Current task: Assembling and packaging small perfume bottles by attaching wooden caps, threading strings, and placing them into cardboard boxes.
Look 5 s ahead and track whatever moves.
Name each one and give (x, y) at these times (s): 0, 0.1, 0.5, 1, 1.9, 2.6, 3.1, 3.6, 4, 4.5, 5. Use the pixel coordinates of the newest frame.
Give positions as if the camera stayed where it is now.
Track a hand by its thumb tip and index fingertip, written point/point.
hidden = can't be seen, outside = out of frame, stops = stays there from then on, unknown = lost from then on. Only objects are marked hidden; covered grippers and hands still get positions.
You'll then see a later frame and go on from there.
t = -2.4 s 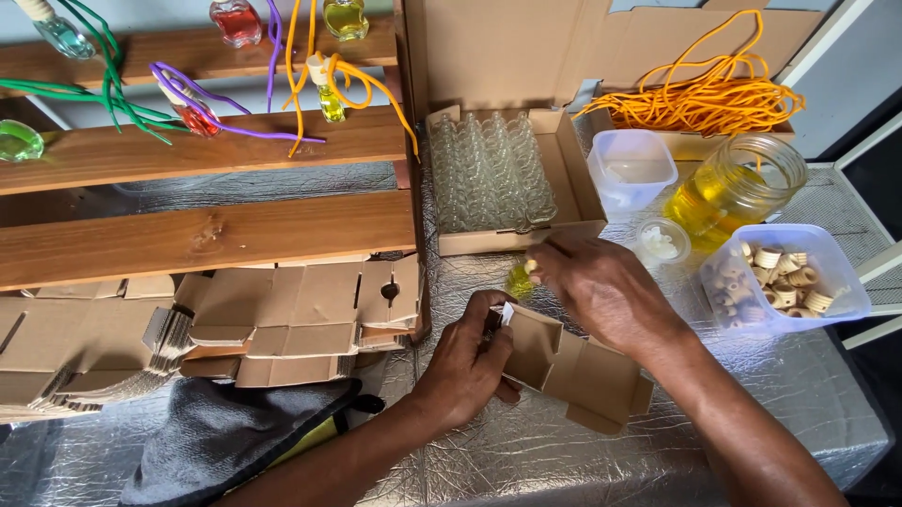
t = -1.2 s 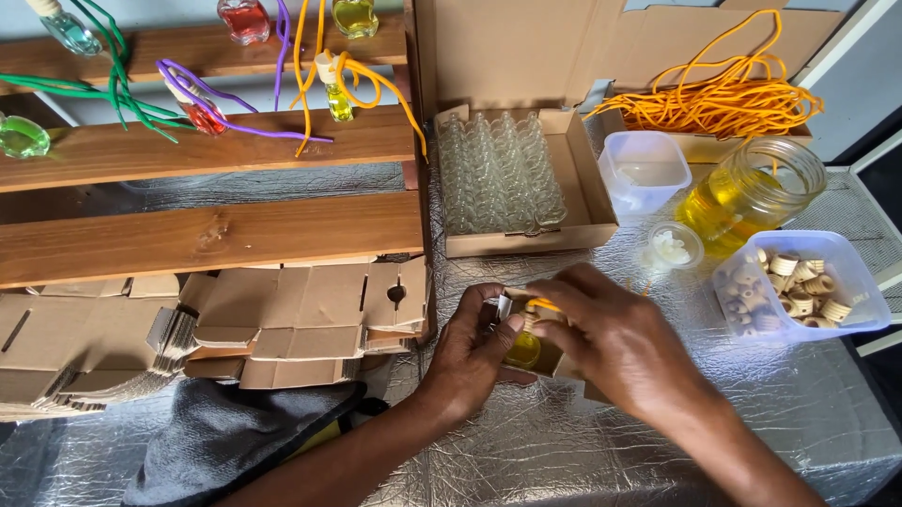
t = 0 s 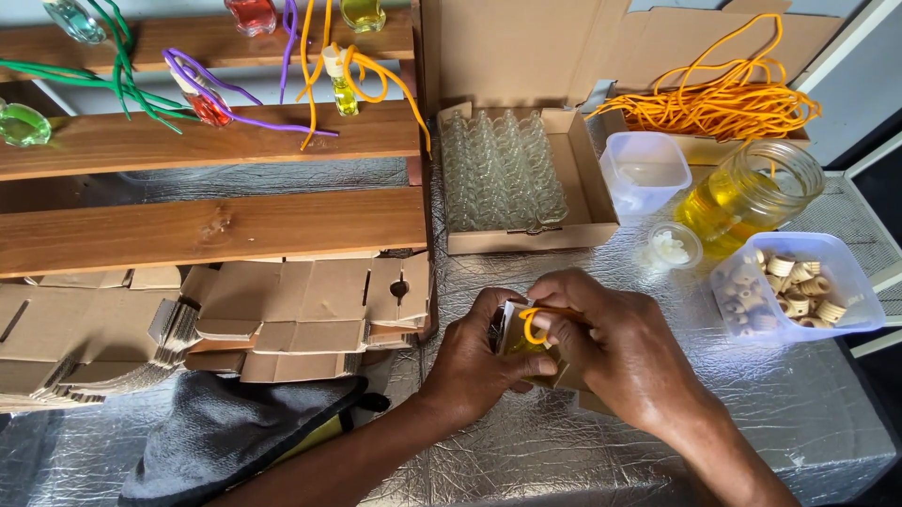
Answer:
small white cardboard box with brown interior: (552, 361) (555, 366) (547, 376) (551, 365) (548, 364) (535, 351) (542, 368) (552, 360) (560, 351) (555, 351) (544, 348)
small yellow perfume bottle with orange string: (527, 339) (528, 344) (532, 364) (532, 352) (531, 356) (526, 351) (522, 348) (532, 353) (528, 352) stops
left hand: (556, 363)/(529, 310) (560, 370)/(529, 312) (549, 347)/(530, 315) (540, 343)/(529, 307) (550, 343)/(529, 309) (537, 352)/(529, 315) (556, 362)/(531, 316) (533, 330)/(526, 309) stops
right hand: (545, 317)/(536, 308) (529, 325)/(529, 323) (530, 349)/(499, 341) (559, 355)/(535, 314) (543, 339)/(526, 321) (523, 356)/(488, 338) (547, 337)/(529, 329) (590, 360)/(590, 320) (548, 368)/(548, 344) (555, 362)/(557, 327) (552, 333)/(516, 312)

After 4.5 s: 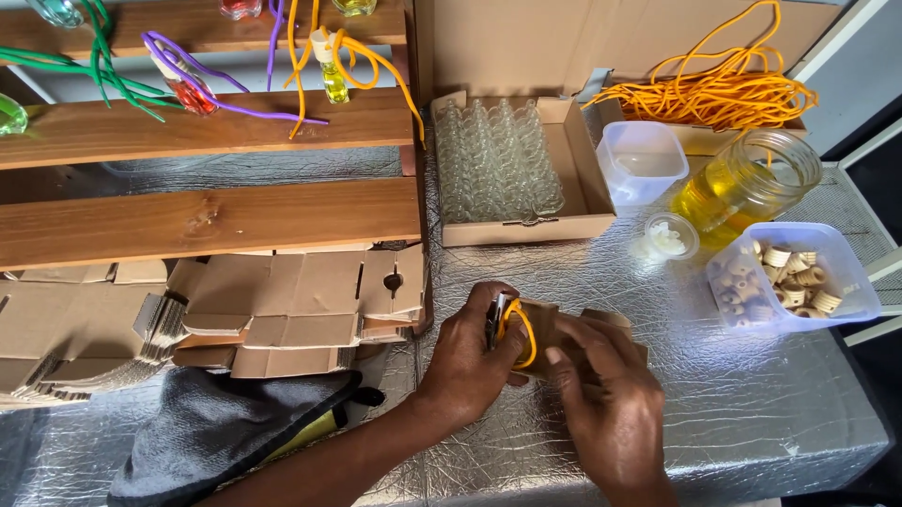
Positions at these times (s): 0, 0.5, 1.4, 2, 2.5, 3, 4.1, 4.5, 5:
small white cardboard box with brown interior: (552, 342) (541, 339) (556, 341) (567, 337) (523, 324) (534, 325) (539, 330) stops
small yellow perfume bottle with orange string: (520, 342) (520, 346) (522, 345) (520, 338) (507, 329) (504, 323) stops
left hand: (526, 324)/(518, 299) (532, 324)/(520, 301) (526, 318)/(518, 300) (519, 309)/(509, 291) (506, 307)/(499, 289) (498, 305)/(496, 289) (507, 305)/(500, 284) stops
right hand: (553, 353)/(555, 318) (549, 324)/(513, 303) (566, 366)/(567, 328) (609, 342)/(642, 299) (534, 384)/(550, 284) (544, 385)/(569, 299) (537, 382)/(553, 284) (547, 387)/(557, 293) (542, 378)/(551, 284)

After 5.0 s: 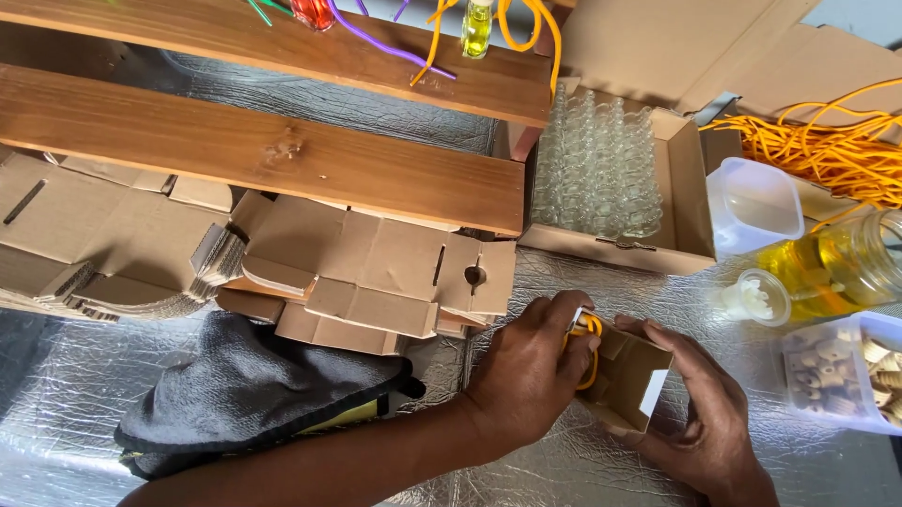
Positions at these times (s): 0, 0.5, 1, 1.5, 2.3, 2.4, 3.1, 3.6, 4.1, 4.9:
small white cardboard box with brown interior: (620, 372) (619, 369) (602, 348) (615, 344) (604, 342) (603, 339) (601, 340) (596, 336) (607, 339) (604, 345)
small yellow perfume bottle with orange string: (585, 352) (586, 351) (595, 337) hidden hidden hidden hidden hidden hidden hidden
left hand: (583, 338)/(588, 308) (585, 335)/(587, 307) (605, 352)/(603, 292) (618, 372)/(595, 271) (629, 371)/(625, 320) (632, 370)/(627, 321) (584, 309)/(616, 316) (582, 308)/(616, 316) (592, 320)/(619, 303) (615, 347)/(596, 327)
right hand: (605, 421)/(646, 326) (606, 412)/(648, 321) (601, 399)/(636, 296) (620, 366)/(617, 281) (633, 353)/(629, 326) (626, 353)/(630, 323) (633, 350)/(623, 317) (622, 340)/(616, 317) (623, 355)/(630, 333) (623, 331)/(624, 288)

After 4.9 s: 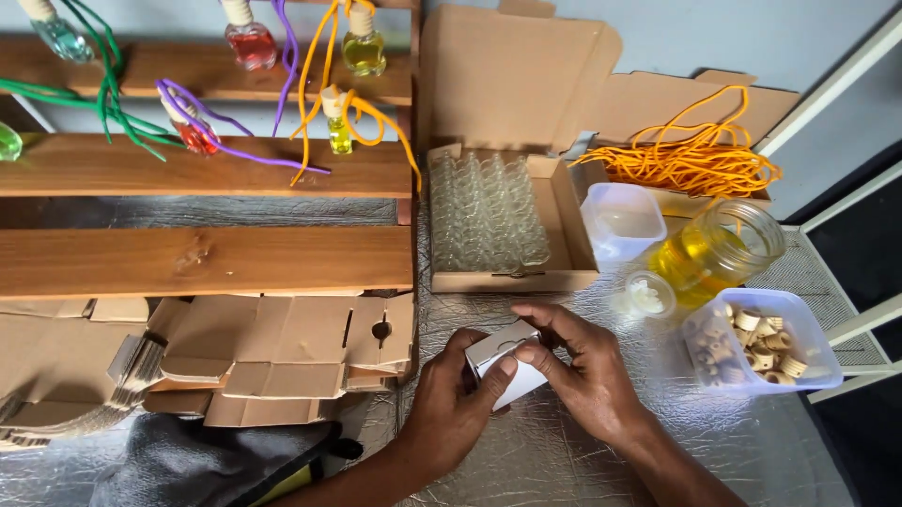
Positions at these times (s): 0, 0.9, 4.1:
small white cardboard box with brown interior: (507, 363) (569, 359) hidden
left hand: (511, 362)/(503, 348) (542, 354)/(549, 347) outside
right hand: (519, 347)/(514, 309) (576, 384)/(599, 293) (671, 412)/(650, 385)

